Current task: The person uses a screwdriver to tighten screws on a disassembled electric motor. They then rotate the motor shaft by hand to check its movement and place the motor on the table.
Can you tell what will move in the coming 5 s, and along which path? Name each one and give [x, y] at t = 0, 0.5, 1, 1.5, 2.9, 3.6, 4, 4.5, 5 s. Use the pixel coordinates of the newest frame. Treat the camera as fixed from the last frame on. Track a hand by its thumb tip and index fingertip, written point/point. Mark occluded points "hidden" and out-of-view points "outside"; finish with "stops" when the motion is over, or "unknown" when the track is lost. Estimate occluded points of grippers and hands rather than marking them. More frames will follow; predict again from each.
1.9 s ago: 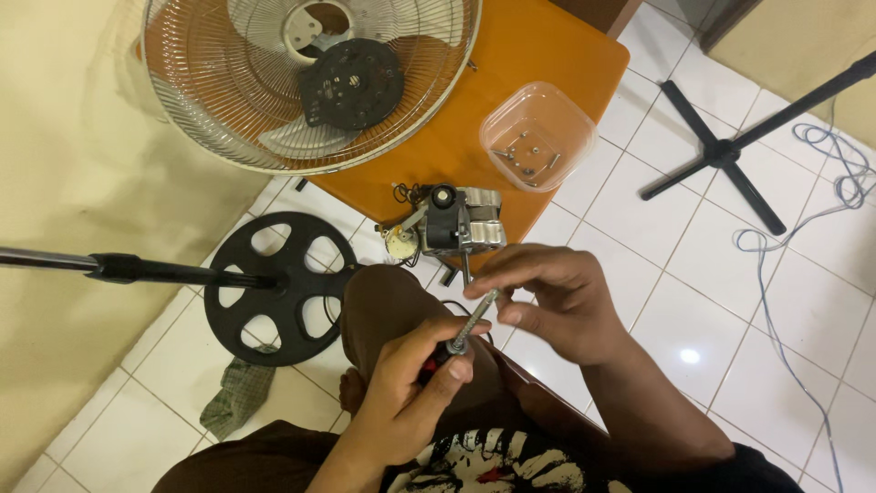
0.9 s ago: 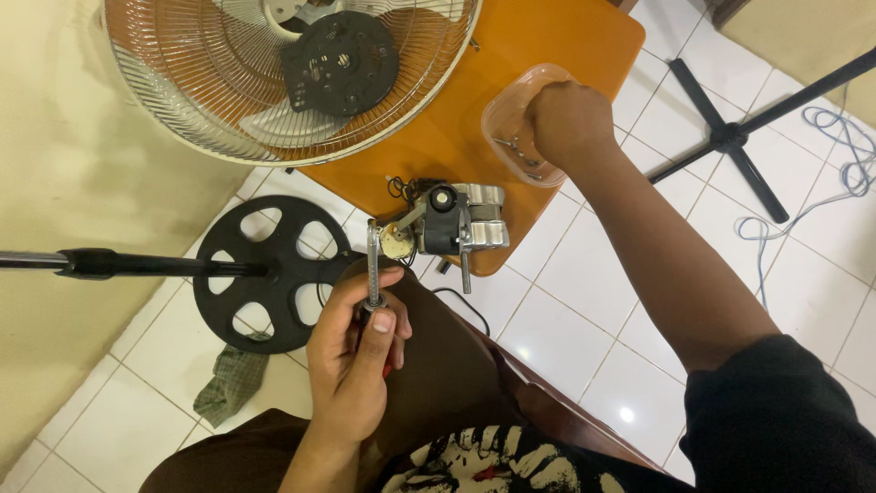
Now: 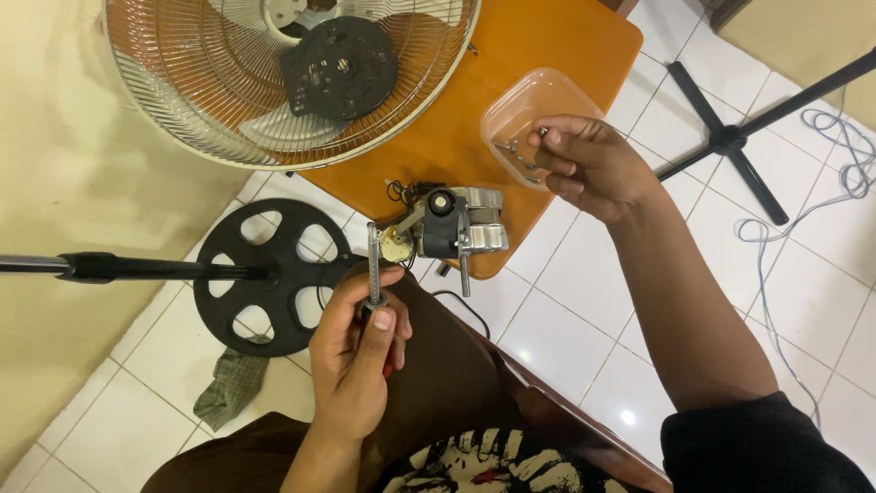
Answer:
red and black screwdriver: [375, 299] [376, 298] [377, 284] [434, 306] [415, 299] stops
small metal screw: [542, 131] [540, 147] [481, 249] hidden hidden hidden hidden [546, 213] [530, 235]
left hand: [386, 311]/[396, 277] [387, 312]/[398, 277] [392, 286]/[396, 255] [448, 318]/[456, 276] [432, 303]/[436, 263] [432, 301]/[435, 260] stops
right hand: [550, 133]/[541, 130] [553, 154]/[544, 147] [488, 257]/[486, 244] [462, 263]/[472, 238] [459, 244]/[463, 224] [463, 250]/[469, 223] [461, 247]/[468, 225] [557, 216]/[547, 201] [548, 234]/[530, 227]

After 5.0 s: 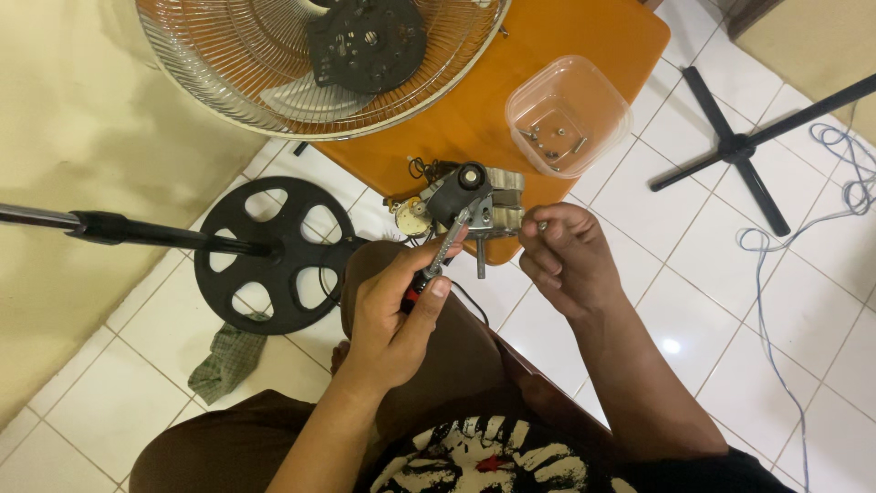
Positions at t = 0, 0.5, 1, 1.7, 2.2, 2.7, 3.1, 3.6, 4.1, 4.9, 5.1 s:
small metal screw: [542, 226] [489, 238] hidden hidden [493, 223] [496, 219] [497, 219] [495, 218] [491, 216] stops
right hand: [559, 226]/[543, 218] [502, 245]/[493, 228] [481, 230]/[480, 221] [482, 235]/[482, 217] [483, 233]/[486, 211] [486, 234]/[490, 204] [484, 239]/[492, 206] [484, 236]/[493, 204] [483, 237]/[491, 207] [474, 236]/[482, 210] [471, 238]/[487, 212]

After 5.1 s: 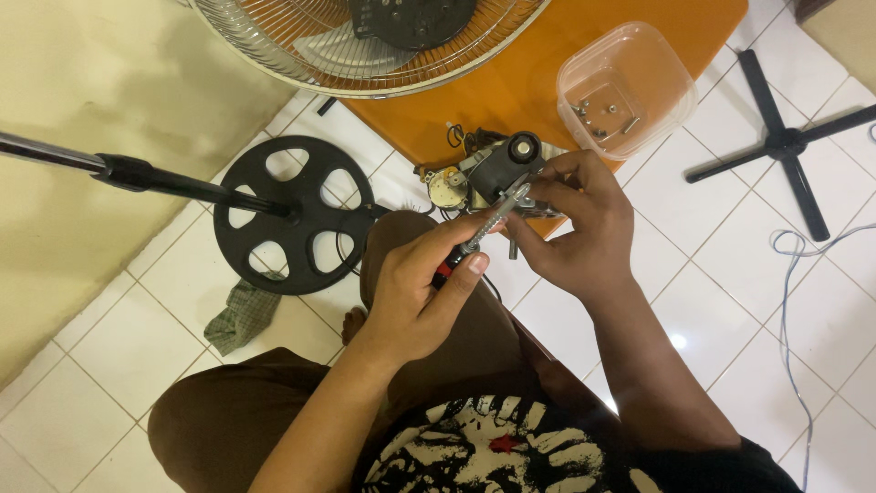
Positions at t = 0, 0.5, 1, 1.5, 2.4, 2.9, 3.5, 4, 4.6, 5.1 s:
red and black screwdriver: [467, 246] [461, 247] [448, 254] [460, 222] [466, 190] [472, 192] [472, 190] [472, 197] [478, 190] [501, 164]
electric fan motor: [509, 178] [514, 176] [520, 177] [519, 178] [537, 180] [536, 177] [541, 179] [542, 183] [549, 184] [564, 195]
small metal screw: [527, 200] [530, 198] [532, 195] [535, 193] [543, 191] [544, 189] hidden hidden hidden hidden
left hand: [482, 258]/[492, 215] [478, 256]/[491, 220] [451, 266]/[459, 236] [456, 259]/[464, 223] [456, 200]/[452, 189] [465, 193]/[455, 195] [475, 198]/[469, 191] [487, 205]/[480, 185] [482, 189]/[486, 174] [499, 185]/[497, 167]
right hand: [507, 216]/[527, 190] [513, 207]/[528, 191] [509, 205]/[531, 189] [502, 207]/[535, 185] [513, 200]/[542, 184] [509, 202]/[543, 185] [513, 196]/[548, 189] [519, 191]/[551, 191] [521, 189]/[553, 186] [521, 195]/[549, 176]

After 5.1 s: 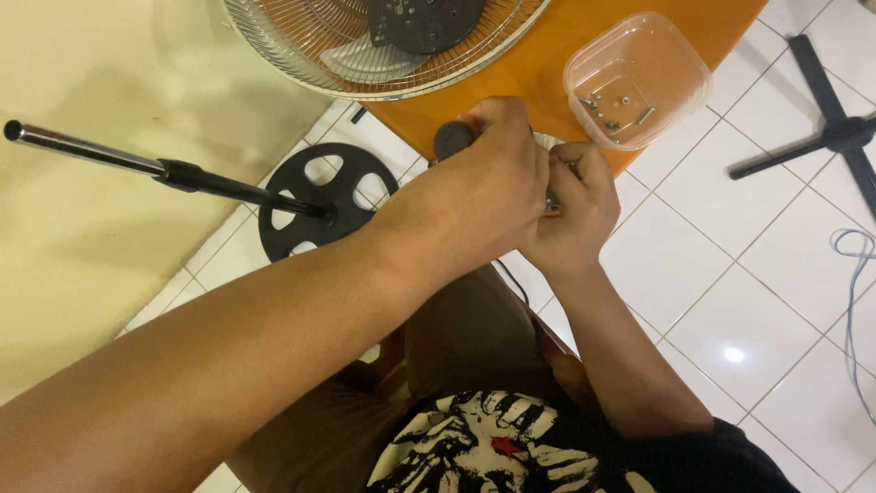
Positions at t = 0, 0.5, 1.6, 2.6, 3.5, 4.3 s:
red and black screwdriver: [476, 153] hidden [451, 153] [487, 144] hidden [490, 155]
electric fan motor: [550, 185] [540, 206] [520, 177] [528, 182] [533, 186] [529, 174]
left hand: [475, 175]/[473, 156] [512, 153]/[517, 139] [494, 177]/[438, 114] [518, 166]/[473, 106] [539, 179]/[563, 99] [522, 158]/[547, 91]
right hand: [507, 186]/[534, 166] [507, 188]/[522, 176] [490, 201]/[521, 175] [495, 200]/[526, 174] [501, 190]/[527, 169] [500, 191]/[527, 169]

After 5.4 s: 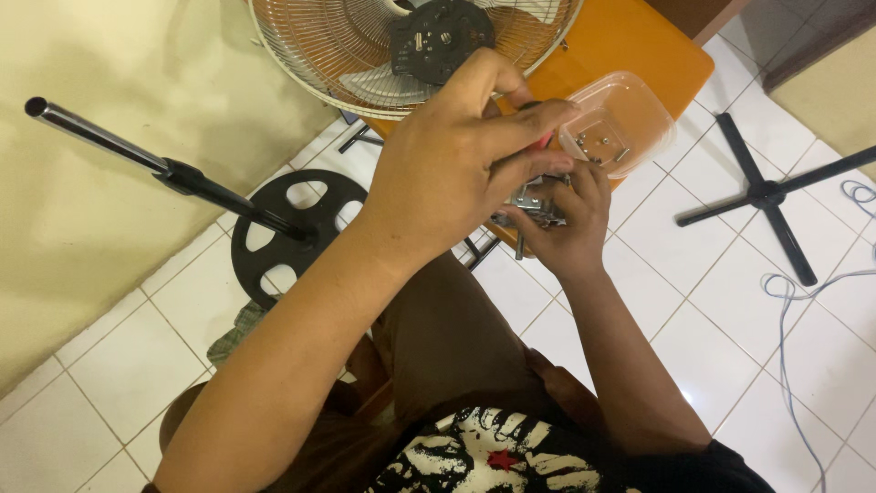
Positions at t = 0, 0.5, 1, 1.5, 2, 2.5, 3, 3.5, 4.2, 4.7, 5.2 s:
red and black screwdriver: [539, 142] [545, 142] [546, 144] [546, 146] [546, 148] [533, 145] hidden hidden [520, 125] [515, 131] [510, 138]
left hand: [553, 163]/[568, 112] [568, 158]/[578, 111] [573, 153]/[603, 94] [575, 156]/[594, 104] [567, 161]/[575, 111] [563, 161]/[568, 110] [571, 163]/[571, 90] [570, 162]/[576, 115] [552, 135]/[513, 94] [580, 149]/[588, 100] [556, 161]/[577, 110]

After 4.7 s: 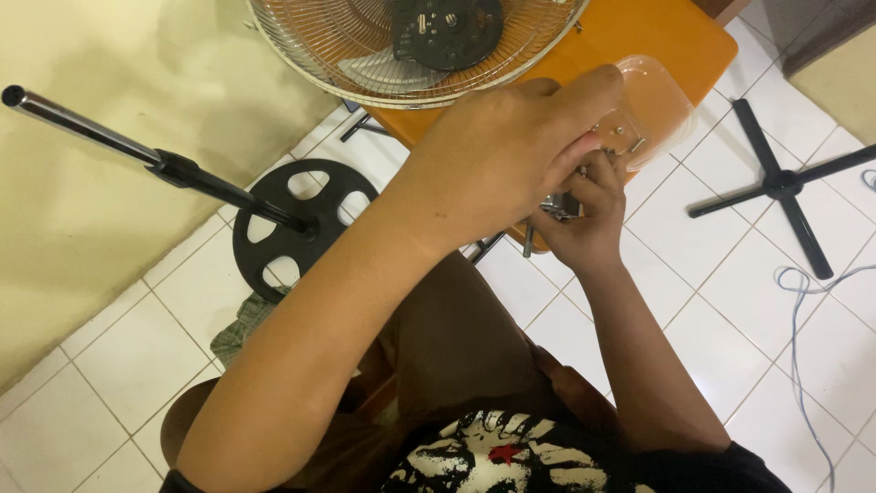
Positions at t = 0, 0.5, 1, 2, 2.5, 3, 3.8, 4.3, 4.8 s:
red and black screwdriver: [531, 122] [526, 128] [520, 135] [468, 174] [473, 189] [499, 198] [472, 186] [451, 157] [469, 146]
electric fan motor: [554, 200] [551, 198] [539, 185] [531, 173] [531, 174] [535, 176] stops
left hand: [598, 141]/[609, 90] [573, 154]/[598, 100] [534, 150]/[529, 108] [432, 163]/[419, 148] [423, 178]/[426, 173] [451, 199]/[457, 192] [447, 215]/[466, 204] [429, 185]/[432, 169] [445, 168]/[441, 147]
right hand: [516, 205]/[539, 183] [518, 206]/[540, 187] [513, 210]/[540, 187] [534, 192]/[540, 179] [544, 193]/[554, 179] [572, 188]/[579, 176] [549, 154]/[558, 130] [606, 109]/[557, 109] [625, 106]/[558, 117]

